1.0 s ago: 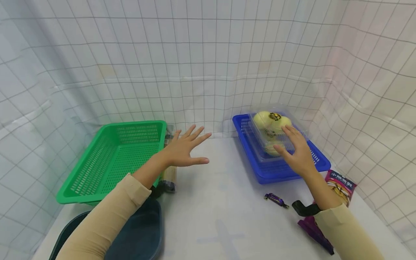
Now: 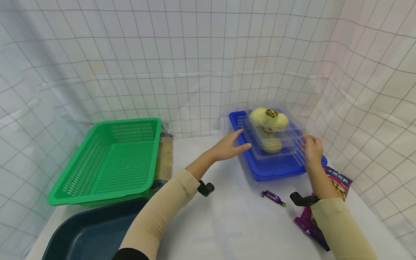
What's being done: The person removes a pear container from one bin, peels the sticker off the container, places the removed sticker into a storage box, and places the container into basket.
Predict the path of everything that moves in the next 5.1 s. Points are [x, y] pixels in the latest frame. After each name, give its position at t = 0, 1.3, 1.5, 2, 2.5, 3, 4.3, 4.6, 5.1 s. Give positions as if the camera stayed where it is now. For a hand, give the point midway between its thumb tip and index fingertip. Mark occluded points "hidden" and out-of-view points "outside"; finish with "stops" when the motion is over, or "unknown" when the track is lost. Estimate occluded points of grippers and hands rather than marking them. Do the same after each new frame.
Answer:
clear plastic pear container: [272, 123] [274, 123] [274, 123] [277, 126] [277, 127] [266, 133] [237, 151] [226, 153] [215, 164]
black and yellow round sticker: [272, 113] [272, 113] [272, 113] [275, 114] [275, 113] [264, 119] [236, 139] [224, 144] [213, 155]
left hand: [240, 137] [254, 137] [255, 137] [259, 139] [243, 133] [215, 126] [192, 149] [179, 157] [164, 172]
right hand: [301, 134] [294, 132] [296, 131] [298, 133] [301, 132] [293, 135] [265, 140] [254, 142] [240, 150]

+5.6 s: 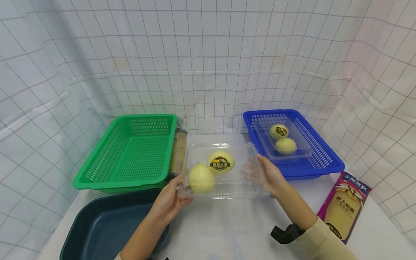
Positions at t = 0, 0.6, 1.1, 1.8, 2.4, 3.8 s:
clear plastic pear container: [222, 170] [219, 179] [219, 181] stops
black and yellow round sticker: [220, 164] [217, 174] stops
left hand: [179, 174] [177, 182] [178, 184] [177, 184] [176, 188] [177, 193]
right hand: [247, 156] [240, 165] [240, 166] [239, 166] [246, 167] [219, 176]

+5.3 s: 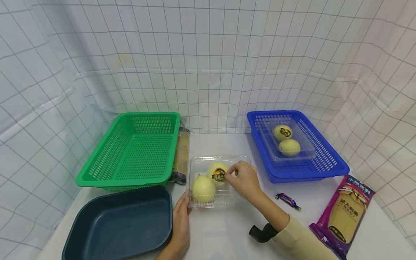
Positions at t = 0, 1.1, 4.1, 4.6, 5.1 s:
black and yellow round sticker: [219, 175] [192, 182] [154, 233] stops
right hand: [222, 176] [195, 182] [145, 218] [154, 215] [175, 207]

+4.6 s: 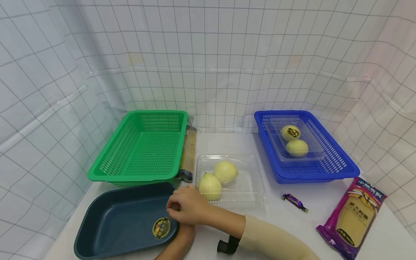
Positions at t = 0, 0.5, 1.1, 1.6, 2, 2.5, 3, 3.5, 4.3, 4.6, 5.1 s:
clear plastic pear container: [229, 181] [229, 181] [229, 181] [229, 181] [229, 181] [229, 181] [228, 181] [228, 181] [228, 174] [219, 175] [205, 184]
right hand: [162, 210] [182, 204] [211, 198] [231, 192] [255, 180] [258, 179] [251, 181] [251, 180] [256, 166] [252, 161] [235, 176]

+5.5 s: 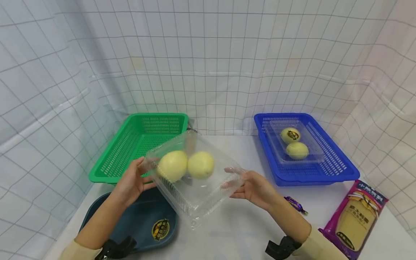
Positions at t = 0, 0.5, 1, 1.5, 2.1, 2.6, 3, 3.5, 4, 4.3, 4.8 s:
clear plastic pear container: [194, 176] [174, 162] [161, 153] [153, 142] [147, 139] [146, 142] [147, 146] [148, 146] stops
left hand: [145, 156] [135, 167] [126, 167] [120, 147] [115, 141] [117, 144] [123, 145] [126, 147] [118, 147] [117, 147] [115, 136]
right hand: [225, 174] [205, 163] [187, 158] [174, 149] [161, 146] [157, 149] [158, 152] [149, 157] [153, 158] [154, 160] [166, 159]

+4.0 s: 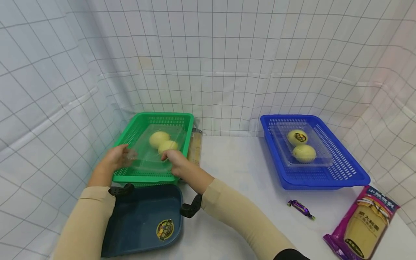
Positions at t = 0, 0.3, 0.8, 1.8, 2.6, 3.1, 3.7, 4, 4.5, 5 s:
left hand: [124, 146] [123, 146] [121, 135] [181, 138] [239, 158] [271, 159] [284, 152] [287, 151] [286, 156] [275, 155]
right hand: [159, 157] [159, 160] [171, 159] [230, 165] [293, 164] [323, 156] [330, 147] [325, 148] [321, 152] [319, 150]

